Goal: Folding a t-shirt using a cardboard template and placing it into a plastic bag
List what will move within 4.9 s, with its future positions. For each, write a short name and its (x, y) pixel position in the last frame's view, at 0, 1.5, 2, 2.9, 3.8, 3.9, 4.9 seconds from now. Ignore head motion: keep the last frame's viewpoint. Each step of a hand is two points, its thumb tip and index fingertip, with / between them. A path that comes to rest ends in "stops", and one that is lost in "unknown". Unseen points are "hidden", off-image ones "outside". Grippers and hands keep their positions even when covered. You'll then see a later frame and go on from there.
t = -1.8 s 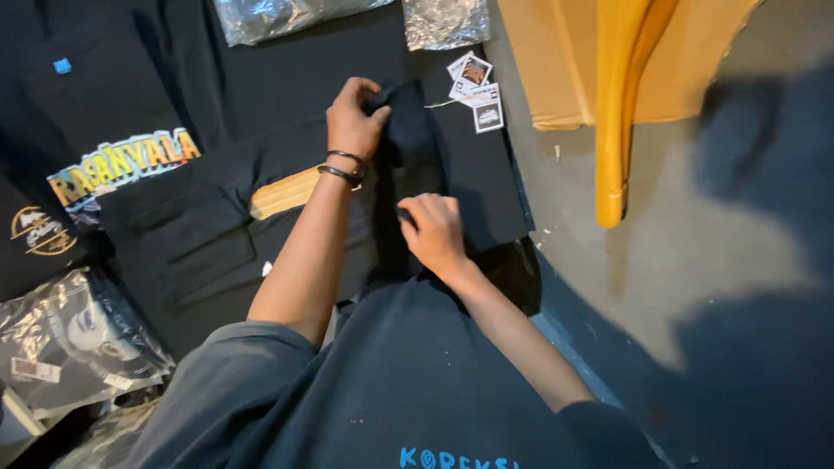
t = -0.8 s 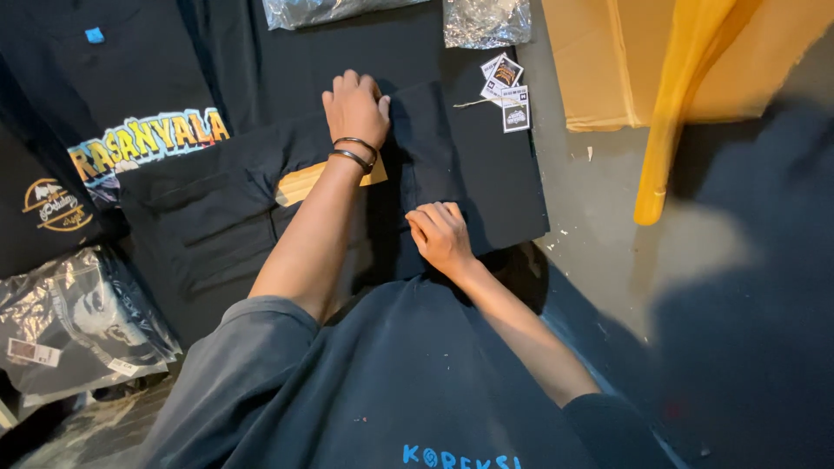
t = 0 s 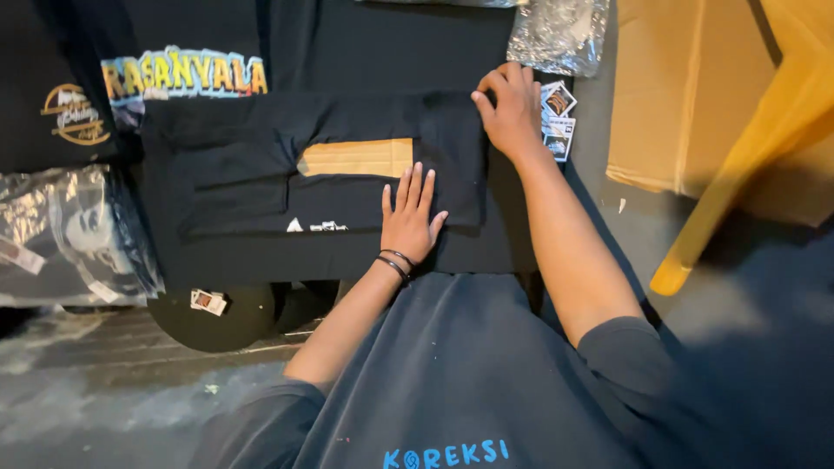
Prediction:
black t-shirt with white print: (317, 182) (375, 216) (352, 219) (293, 256) (138, 250) (139, 251) (145, 241)
left hand: (446, 212)/(432, 172) (477, 152)/(491, 117) (423, 203)/(415, 206) (334, 196)/(333, 194) (184, 166)/(182, 154) (183, 164)/(183, 150) (209, 149)/(210, 148)
right hand: (474, 94)/(484, 94) (461, 216)/(470, 180) (450, 233)/(453, 202) (473, 196)/(499, 173) (493, 166)/(510, 158) stops

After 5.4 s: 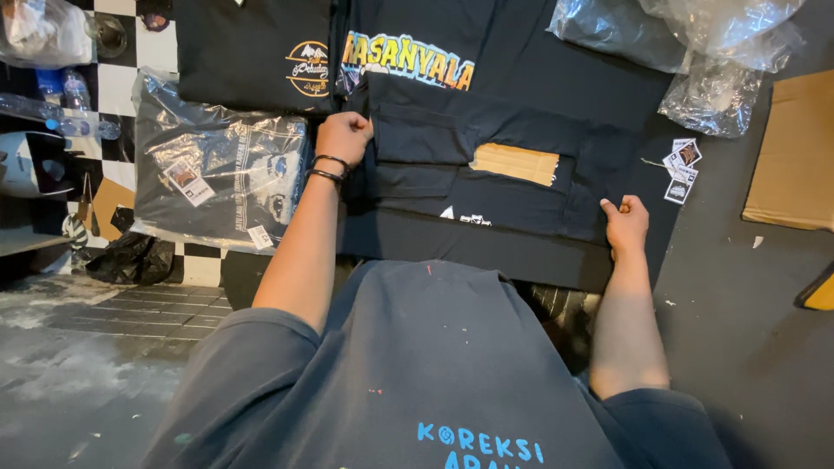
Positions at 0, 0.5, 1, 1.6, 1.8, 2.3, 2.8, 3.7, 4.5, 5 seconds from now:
black t-shirt with white print: (482, 169) (481, 168) (470, 162) (464, 166) (636, 101) (636, 101) (636, 101) (621, 164) (530, 164) (569, 197)
cardboard folding template: (495, 159) (487, 156) (329, 126) (230, 126) (247, 117) (445, 112) (529, 50) stops
left hand: (372, 125)/(369, 131) (337, 135)/(329, 125) (312, 154)/(285, 127) (142, 184)/(122, 183) (154, 167)/(147, 154) (351, 91)/(314, 76) (432, 63)/(403, 37) (441, 137)/(434, 107) (366, 190)/(353, 192) (380, 233)/(354, 219)
right hand: (604, 203)/(613, 204) (605, 201)/(614, 204) (608, 200)/(617, 203) (608, 200)/(629, 193) (568, 194)/(595, 176) (572, 182)/(526, 154) (617, 100)/(633, 92) (604, 211)/(646, 197) (611, 208)/(615, 212) (621, 244)/(625, 247)

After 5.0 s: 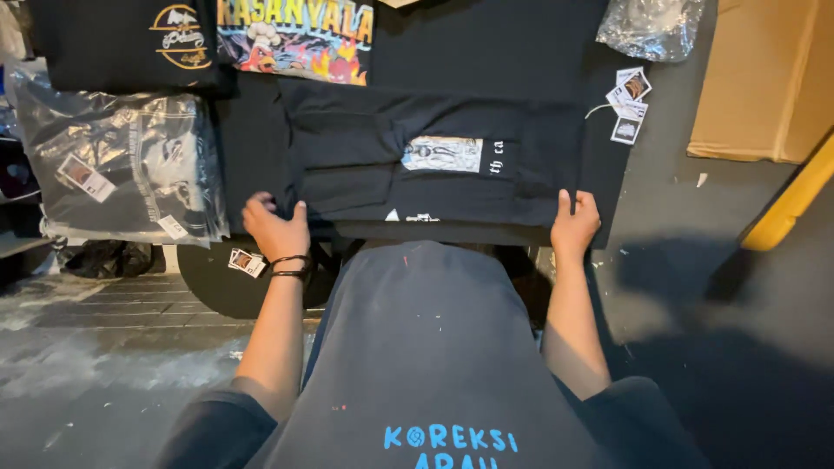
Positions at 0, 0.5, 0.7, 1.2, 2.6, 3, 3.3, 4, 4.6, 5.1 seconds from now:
black t-shirt with white print: (433, 154) (466, 164) (496, 165) (566, 164) (199, 175) (207, 178) (247, 179) (278, 193) (238, 205) (221, 218)
left hand: (301, 208)/(267, 198) (377, 140)/(351, 104) (410, 137)/(388, 93) (604, 142)/(581, 131) (297, 95)/(287, 98) (288, 93)/(279, 83) (331, 172)/(305, 131) (310, 209)/(295, 206) (314, 221)/(298, 218) (305, 223)/(293, 223)
right hand: (565, 192)/(570, 195) (582, 199)/(587, 202) (578, 199)/(589, 196) (563, 215)/(580, 198) (300, 212)/(294, 212) (312, 223)/(304, 192) (414, 226)/(416, 189) (363, 224)/(360, 205) (320, 220)/(324, 220) (319, 222)/(320, 219)

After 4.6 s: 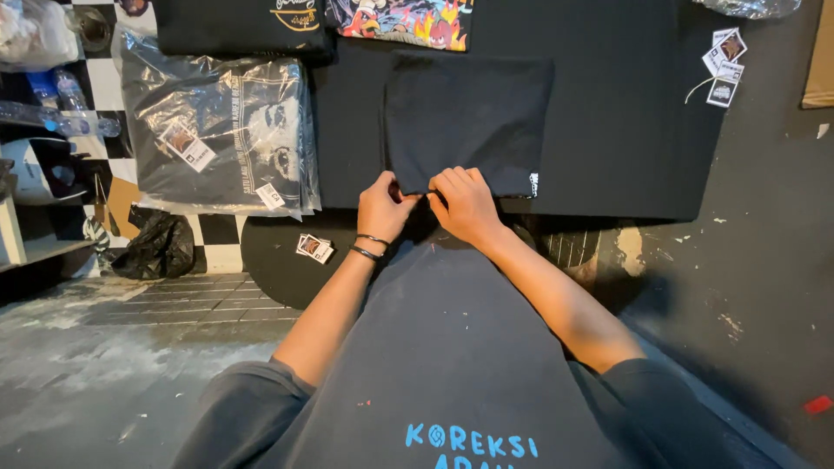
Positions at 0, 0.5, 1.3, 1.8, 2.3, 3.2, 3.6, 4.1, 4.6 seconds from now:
left hand: (417, 197)/(402, 194) (411, 198)/(399, 198) (428, 187)/(424, 173) (407, 187)/(399, 183) (401, 77)/(382, 60) (484, 97)/(486, 51) (552, 66)/(545, 64) (557, 128)/(568, 90) (471, 116)/(455, 70)
right hand: (430, 193)/(435, 192) (431, 193)/(435, 190) (429, 190)/(433, 192) (424, 205)/(427, 197) (433, 202)/(423, 165) (504, 173)/(523, 136) (536, 180)/(542, 195) (511, 202)/(530, 166) (500, 159)/(518, 123)

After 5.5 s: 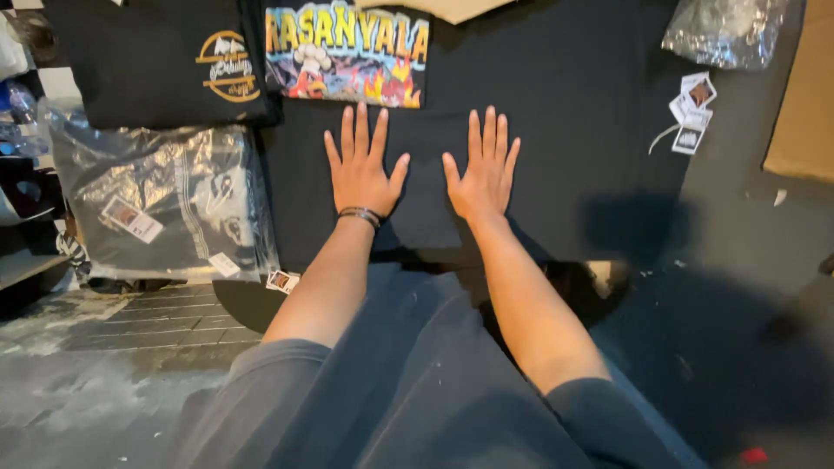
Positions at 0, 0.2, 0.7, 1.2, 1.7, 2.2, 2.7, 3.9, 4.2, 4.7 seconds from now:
left hand: (410, 154)/(386, 110) (409, 153)/(388, 107) (407, 148)/(390, 104) (408, 150)/(390, 103) (407, 149)/(390, 102) (409, 150)/(389, 106) (415, 195)/(404, 152) (412, 200)/(404, 156) (399, 201)/(380, 156) (411, 149)/(394, 104)
right hand: (444, 155)/(473, 113) (448, 154)/(475, 112) (449, 149)/(473, 110) (448, 150)/(473, 111) (448, 146)/(474, 106) (450, 154)/(475, 109) (436, 198)/(450, 159) (437, 203)/(449, 164) (473, 201)/(493, 164) (453, 147)/(472, 102)

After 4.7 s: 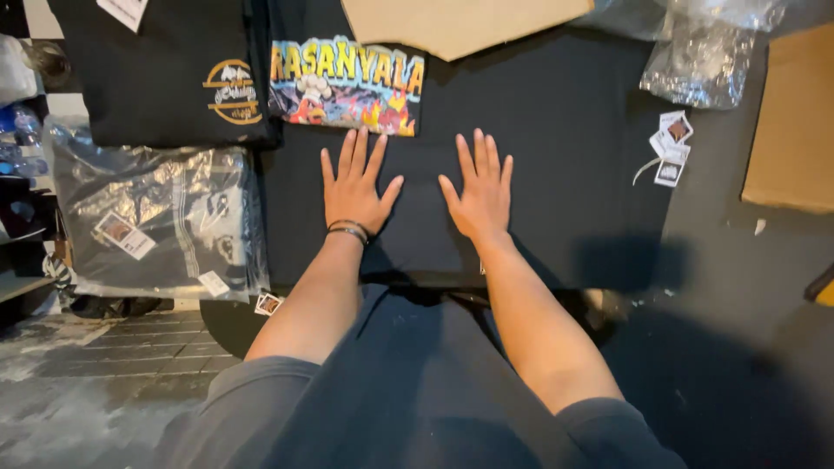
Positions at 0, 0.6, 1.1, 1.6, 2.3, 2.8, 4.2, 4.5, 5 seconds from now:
left hand: (400, 180)/(385, 137) (402, 177)/(386, 135) (400, 179)/(384, 136) (399, 230)/(382, 189) (400, 231)/(383, 192) (396, 238)/(380, 192) (502, 170)/(514, 135) (468, 196)/(468, 153) (359, 207)/(332, 167)
right hand: (441, 179)/(460, 137) (447, 178)/(461, 138) (447, 179)/(462, 138) (438, 238)/(453, 200) (441, 240)/(455, 203) (443, 241)/(469, 204) (472, 290)/(484, 249) (474, 290)/(486, 256) (438, 262)/(445, 232)

